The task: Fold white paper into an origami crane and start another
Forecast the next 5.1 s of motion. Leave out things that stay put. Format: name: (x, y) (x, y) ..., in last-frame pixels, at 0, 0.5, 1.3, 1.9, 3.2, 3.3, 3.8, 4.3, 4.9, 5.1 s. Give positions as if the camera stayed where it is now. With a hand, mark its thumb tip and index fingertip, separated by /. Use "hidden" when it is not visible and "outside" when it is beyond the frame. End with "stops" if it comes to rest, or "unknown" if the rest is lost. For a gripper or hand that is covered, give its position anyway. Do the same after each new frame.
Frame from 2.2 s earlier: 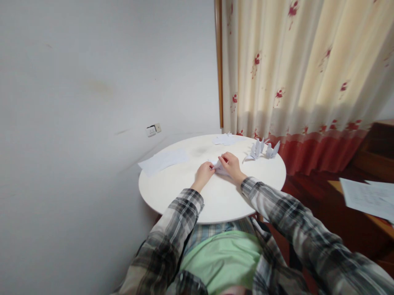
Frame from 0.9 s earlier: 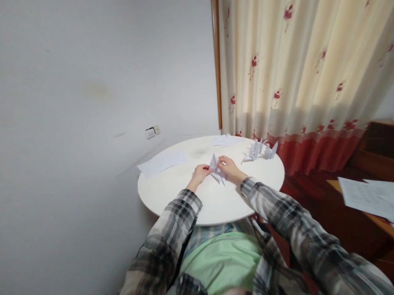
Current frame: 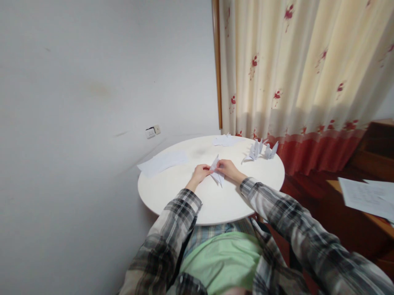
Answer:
partly folded white origami paper: (216, 171) (217, 171) (216, 172) (216, 172) (216, 177) (216, 177) (216, 182) stops

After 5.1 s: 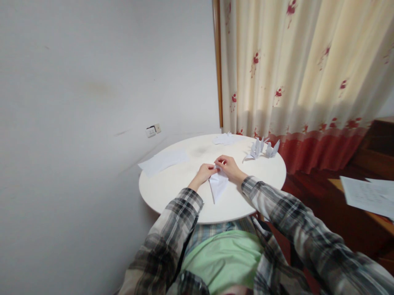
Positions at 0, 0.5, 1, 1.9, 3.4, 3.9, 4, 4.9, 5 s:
partly folded white origami paper: (217, 182) (217, 182) (217, 182) (216, 181) (216, 168) (216, 174) (216, 175) (217, 171) (216, 170)
left hand: (220, 171)/(216, 174) (220, 171)/(219, 172) (219, 171)/(219, 171) (219, 169)/(217, 171) (214, 170)/(213, 166) (212, 169)/(214, 170) (213, 168)/(214, 170) (216, 170)/(218, 167) (216, 171)/(217, 166)

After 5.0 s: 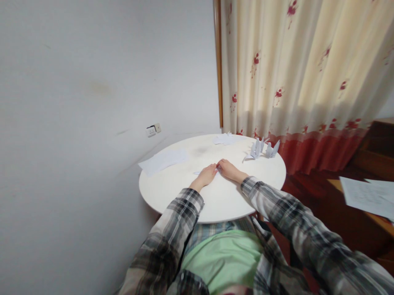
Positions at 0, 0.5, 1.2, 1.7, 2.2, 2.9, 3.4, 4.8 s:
left hand: (217, 171)/(218, 166) (214, 170)/(215, 166) (209, 171)/(211, 166) (212, 172)/(216, 172) (218, 179)/(218, 171) (216, 177)/(217, 173) (214, 172)/(214, 173) (212, 172)/(211, 173)
right hand: (221, 168)/(217, 168) (214, 173)/(214, 166) (216, 173)/(216, 166) (219, 172)/(213, 168) (221, 171)/(217, 171) (217, 176)/(218, 174) (218, 173)/(219, 173) (217, 172)/(220, 173)

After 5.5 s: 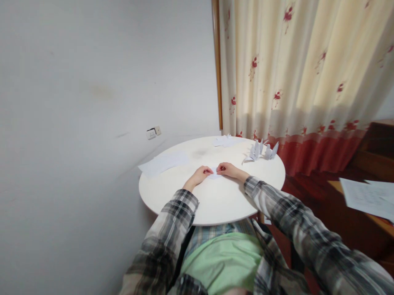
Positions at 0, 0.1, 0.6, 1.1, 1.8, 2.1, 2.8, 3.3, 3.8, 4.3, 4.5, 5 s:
left hand: (210, 174)/(213, 175) (209, 174)/(213, 174) (208, 175)/(209, 173) (210, 174)/(214, 174) (209, 175)/(214, 176) (209, 174)/(213, 176) (216, 176)/(214, 175) (214, 176)/(216, 174) (218, 179)/(218, 175) (216, 175)/(217, 174) stops

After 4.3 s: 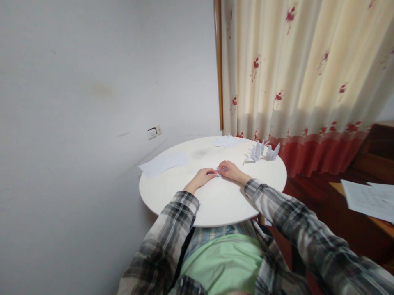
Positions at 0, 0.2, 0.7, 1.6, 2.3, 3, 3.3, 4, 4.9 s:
left hand: (217, 175)/(218, 174) (216, 172)/(215, 174) (217, 173)/(215, 175) (213, 173)/(216, 172) (216, 174)/(216, 173) (213, 172)/(215, 169) (212, 172)/(211, 167) (212, 172)/(210, 167) (209, 171)/(207, 165)

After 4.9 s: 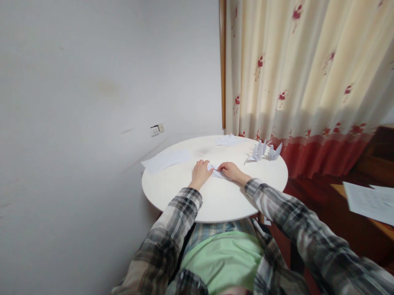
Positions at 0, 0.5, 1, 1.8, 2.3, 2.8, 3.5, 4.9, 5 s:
left hand: (212, 169)/(209, 163) (212, 170)/(212, 170) (215, 172)/(215, 170) (216, 171)/(217, 171) stops

